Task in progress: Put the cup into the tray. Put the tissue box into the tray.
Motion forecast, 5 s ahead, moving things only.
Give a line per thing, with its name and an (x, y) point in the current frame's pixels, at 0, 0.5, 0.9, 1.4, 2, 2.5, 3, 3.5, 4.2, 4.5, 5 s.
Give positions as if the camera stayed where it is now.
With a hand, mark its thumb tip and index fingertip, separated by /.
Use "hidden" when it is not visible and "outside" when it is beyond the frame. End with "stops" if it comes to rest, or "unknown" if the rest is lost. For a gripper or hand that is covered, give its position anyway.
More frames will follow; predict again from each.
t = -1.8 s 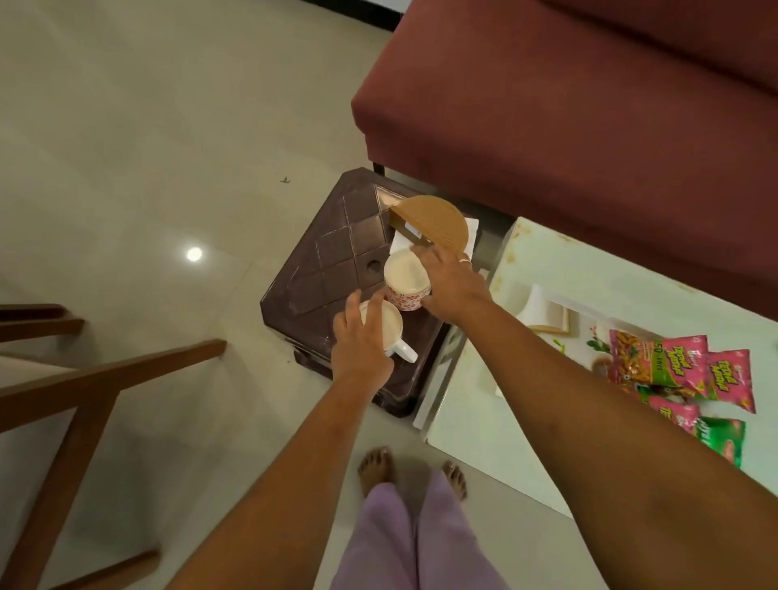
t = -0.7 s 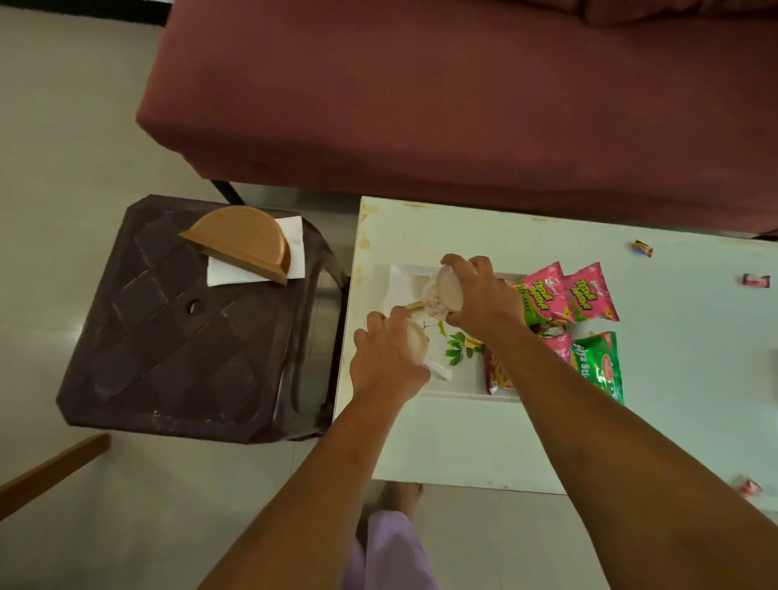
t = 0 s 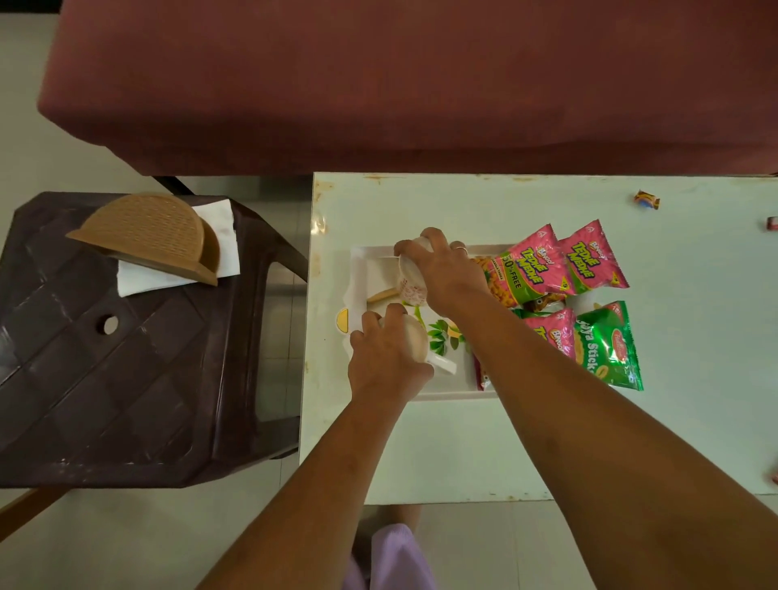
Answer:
white floral mug: (412, 341) (425, 339) (438, 336) (447, 332) (453, 349) (448, 355) (457, 354) stops
white floral mug: (413, 275) (420, 268) (434, 270) (434, 270) (434, 270) (434, 270) (437, 266) (440, 270) stops
brown tissue holder: (148, 238) (148, 238) (148, 238) (148, 238) (148, 238) (148, 238) (148, 238) (148, 238) (145, 235) (151, 241) (370, 305)
left hand: (428, 367)/(401, 313) (440, 362)/(412, 311) (453, 367)/(425, 305) (468, 359)/(428, 304) (476, 383)/(446, 319) (423, 319)/(404, 278) (433, 263)/(422, 250) (408, 273)/(413, 255) (125, 273)/(110, 259) (148, 256)/(136, 241) (376, 319)/(377, 300)
right hand: (443, 294)/(401, 250) (438, 291)/(405, 251) (484, 311)/(473, 248) (450, 344)/(471, 304) (456, 357)/(478, 316) (462, 327)/(480, 290) (452, 273)/(455, 232) (452, 278)/(469, 238) (177, 242)/(197, 219) (177, 276)/(187, 264) (362, 356)/(371, 344)

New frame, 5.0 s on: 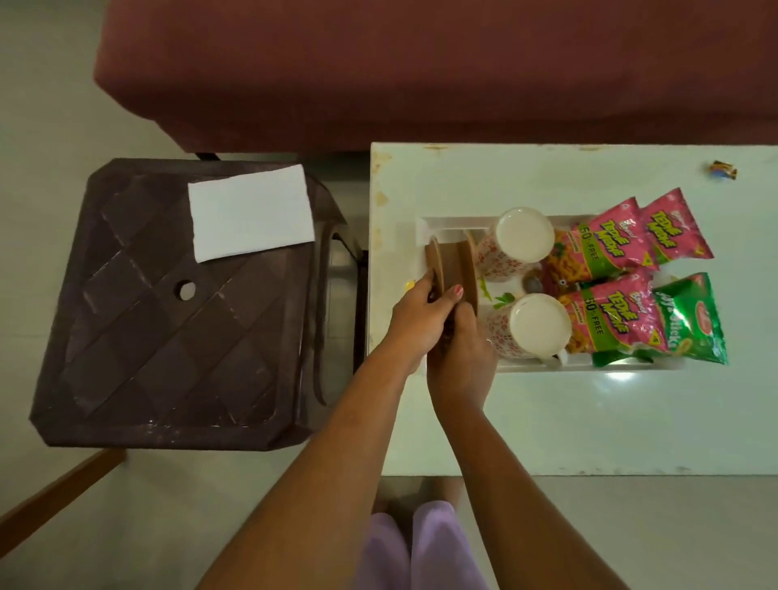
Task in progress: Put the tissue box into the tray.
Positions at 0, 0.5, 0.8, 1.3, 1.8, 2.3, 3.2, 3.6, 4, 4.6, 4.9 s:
brown tissue holder: (452, 273) (463, 280) (460, 274) (436, 276) (436, 276) (436, 276) (436, 276) (474, 270) (470, 265) stops
white folded tissue: (250, 213) (250, 213) (250, 213) (255, 212) (293, 235) (420, 247) (465, 262) (459, 268) (461, 261) (463, 259) (469, 264)
left hand: (460, 286)/(455, 269) (461, 302)/(455, 278) (391, 258)/(385, 230) (217, 242)/(186, 220) (240, 247)/(231, 230) (397, 261)/(378, 239) (469, 277)/(466, 276) (467, 291)/(453, 281) (460, 277)/(444, 265) (460, 284)/(445, 265) (465, 299)/(449, 273)
right hand: (440, 325)/(449, 314) (446, 332)/(452, 317) (421, 300)/(424, 287) (290, 221)/(314, 188) (322, 240)/(322, 224) (435, 274)/(449, 251) (465, 317)/(468, 287) (471, 318)/(469, 306) (456, 329)/(464, 292) (451, 330)/(462, 285) (461, 333)/(468, 295)

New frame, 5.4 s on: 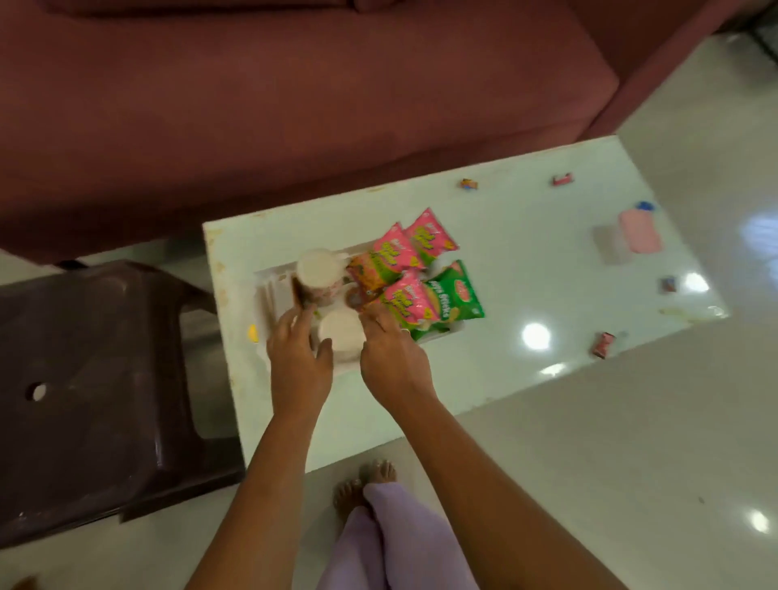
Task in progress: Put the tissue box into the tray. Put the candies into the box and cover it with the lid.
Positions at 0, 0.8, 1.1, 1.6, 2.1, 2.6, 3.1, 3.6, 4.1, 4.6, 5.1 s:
white serving tray: (356, 304) (364, 306) (360, 306) (424, 292) (484, 275) stops
pink lid: (639, 230) (639, 230) (639, 230) (639, 230) (639, 230) (639, 230) (639, 230) (636, 224) (648, 224) (656, 220) (671, 220)
clear plastic box: (622, 240) (622, 240) (622, 240) (622, 240) (622, 240) (622, 240) (622, 240) (624, 237) (628, 236) (634, 232) (609, 248)
left hand: (330, 342)/(317, 307) (261, 302)/(264, 319) (253, 301)/(266, 322) (324, 276)/(336, 300) (402, 260)/(396, 283) (408, 278)/(399, 289) (572, 329)/(560, 315) (639, 284)/(624, 264) (659, 250)/(625, 216) (662, 249)/(626, 220) (635, 262)/(597, 238)
right hand: (377, 344)/(366, 318) (462, 265)/(460, 264) (447, 255)/(440, 273) (516, 239)/(507, 263) (578, 212)/(560, 241) (591, 222)/(567, 248) (662, 253)/(654, 257) (622, 240)/(650, 210) (659, 248)/(633, 212) (660, 242)/(642, 205) (662, 217)/(653, 221)

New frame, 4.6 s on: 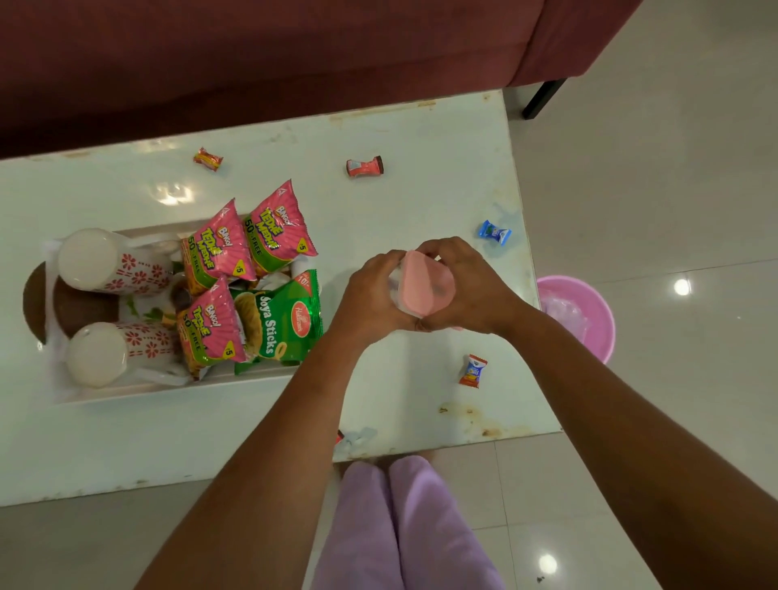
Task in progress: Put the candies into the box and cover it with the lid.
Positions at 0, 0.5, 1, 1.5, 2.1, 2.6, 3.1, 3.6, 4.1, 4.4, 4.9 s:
pink lid: (424, 283) (478, 280) (461, 312) stops
clear plastic box: (408, 290) (382, 303) stops
red wrapped candy: (339, 437) (337, 436) (335, 436) (333, 436) (370, 300) (381, 320) stops
blue and orange wrapped candy: (473, 371) (473, 371) (473, 371) (465, 365) (407, 304) (399, 303) stops
blue wrapped candy: (494, 232) (494, 232) (494, 232) (494, 232) (494, 232) (494, 232) (426, 198) (406, 225) (379, 260) (379, 294) (379, 294)
pink-red wrapped candy: (365, 167) (365, 167) (365, 167) (365, 167) (365, 167) (365, 167) (366, 166) (359, 185) (389, 253) (386, 294) (386, 294)
orange wrapped candy: (208, 159) (208, 159) (208, 159) (208, 159) (208, 159) (208, 159) (208, 159) (218, 154) (233, 146) (276, 206) (352, 311)
left hand: (431, 331)/(405, 266) (402, 336)/(361, 285) (377, 373)/(345, 323) (327, 455)/(320, 425) (360, 315)/(352, 306) (382, 288)/(381, 285) (340, 165)/(341, 162) (231, 172)/(216, 141) (241, 144)/(235, 138) (362, 289)/(355, 287) (353, 316)/(349, 301)
right hand: (417, 323)/(424, 248) (480, 267)/(476, 266) (491, 320)/(502, 299) (460, 373)/(464, 364) (406, 306)/(408, 300) (468, 259)/(463, 242) (433, 201)/(419, 190) (354, 184)/(353, 179) (365, 263)/(370, 253) (391, 275)/(383, 273) (390, 289)/(402, 283)

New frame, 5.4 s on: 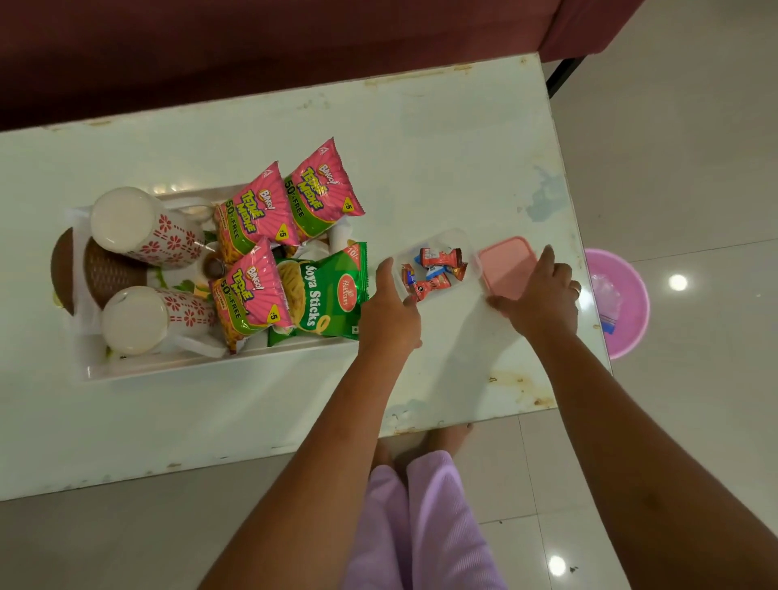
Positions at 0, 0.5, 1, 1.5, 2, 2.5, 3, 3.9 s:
pink lid: (509, 268) (452, 244) (440, 265) (441, 266) (442, 267) (437, 259) (445, 248) (407, 242)
clear plastic box: (433, 266) (433, 269) (435, 273) (438, 275) (439, 278) (435, 270) (441, 260) (409, 250)
left hand: (411, 299)/(390, 260) (405, 288)/(396, 244) (410, 274)/(402, 253) (410, 278)/(399, 267) (411, 279)/(402, 271) (417, 274)/(389, 261) (421, 254)/(412, 248) (399, 286)/(407, 291)
right hand: (488, 302)/(544, 258) (472, 275)/(455, 234) (436, 291)/(438, 249) (486, 250)/(473, 236) (484, 252)/(467, 239) (475, 266)/(478, 257) (477, 282)/(473, 252) (428, 280)/(425, 259)

